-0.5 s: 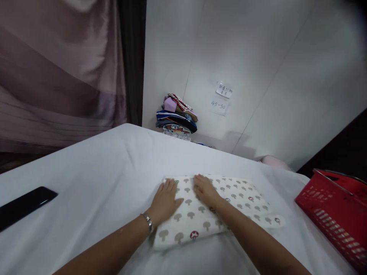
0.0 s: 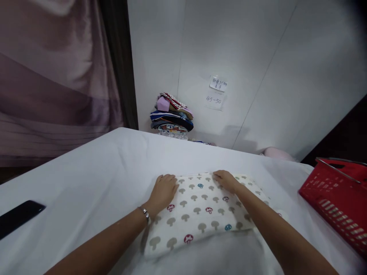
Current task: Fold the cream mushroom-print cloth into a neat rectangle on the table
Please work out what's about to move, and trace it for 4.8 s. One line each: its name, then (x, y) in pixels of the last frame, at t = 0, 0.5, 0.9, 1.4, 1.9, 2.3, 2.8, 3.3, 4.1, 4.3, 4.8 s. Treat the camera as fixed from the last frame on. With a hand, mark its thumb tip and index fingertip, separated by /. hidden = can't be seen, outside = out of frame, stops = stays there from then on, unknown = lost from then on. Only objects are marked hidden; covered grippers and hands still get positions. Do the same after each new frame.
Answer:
left hand: (177, 184)/(178, 185) (181, 180)/(182, 179) (180, 180)/(180, 180) (178, 179)/(181, 176) (190, 191)/(189, 179) (190, 191)/(189, 178) (190, 191)/(190, 178) (198, 212)/(201, 197) (197, 212)/(197, 196) (186, 197)/(180, 181) (185, 197)/(178, 182)

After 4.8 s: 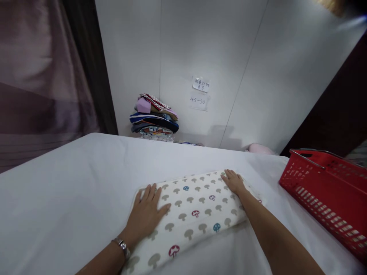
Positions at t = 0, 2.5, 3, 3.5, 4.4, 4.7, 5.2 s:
cream mushroom-print cloth: (192, 209) (191, 207) (195, 205) (199, 208) (201, 209) (195, 209) (192, 204)
left hand: (168, 205)/(162, 189) (151, 182)/(146, 182) (147, 191)/(143, 190) (138, 192)/(143, 195) (143, 197)/(137, 190) (139, 194)/(134, 186) (140, 191)/(135, 186)
right hand: (223, 177)/(224, 171) (256, 194)/(258, 191) (248, 179)/(256, 177) unknown

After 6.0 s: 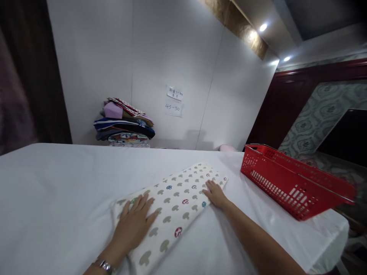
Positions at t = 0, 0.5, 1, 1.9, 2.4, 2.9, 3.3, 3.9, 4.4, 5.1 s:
right hand: (203, 189)/(203, 183) (197, 170)/(198, 165) (197, 166)/(197, 164) (199, 166)/(201, 163) (206, 171)/(207, 167) (196, 171)/(197, 165) (185, 174)/(187, 168) (167, 184)/(165, 179) (163, 187)/(158, 188) (163, 186)/(159, 188)

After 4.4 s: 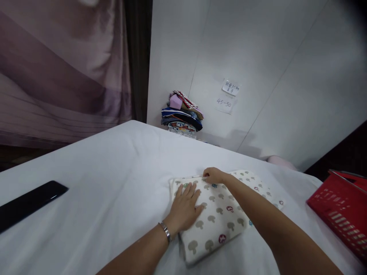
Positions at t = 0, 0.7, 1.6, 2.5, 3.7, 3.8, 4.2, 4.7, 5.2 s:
cream mushroom-print cloth: (222, 205) (222, 206) (220, 204) (222, 201) (222, 201) (222, 201) (222, 201) (222, 201) (229, 209)
left hand: (203, 206)/(201, 191) (204, 206)/(201, 191) (203, 205)/(200, 191) (200, 205)/(199, 189) (201, 205)/(198, 189) (201, 204)/(199, 189) (203, 204)/(201, 190) (204, 206)/(202, 194) (177, 182)/(173, 174)
right hand: (208, 180)/(203, 179) (209, 180)/(204, 179) (204, 179)/(202, 177) (229, 171)/(231, 167) (266, 189)/(268, 185) (263, 190)/(265, 185) (245, 200)/(245, 190) (219, 231)/(215, 211) outside/(186, 236)

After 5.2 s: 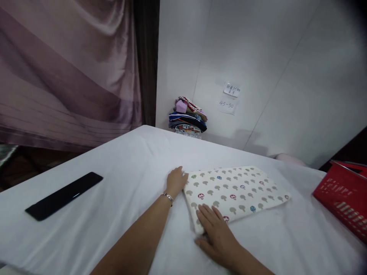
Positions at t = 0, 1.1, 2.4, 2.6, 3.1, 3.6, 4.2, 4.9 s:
cream mushroom-print cloth: (231, 192) (215, 200) (245, 194) (244, 193) (244, 190) (233, 191) (236, 191) (231, 191)
left hand: (185, 173)/(182, 167) (170, 175)/(167, 173) unknown
right hand: (199, 241)/(195, 212) (178, 244)/(169, 228) (275, 193)/(270, 190) (275, 196)/(270, 193) (267, 192)/(266, 196) (267, 222)/(265, 209) (272, 223)/(256, 205) (263, 228)/(246, 211)

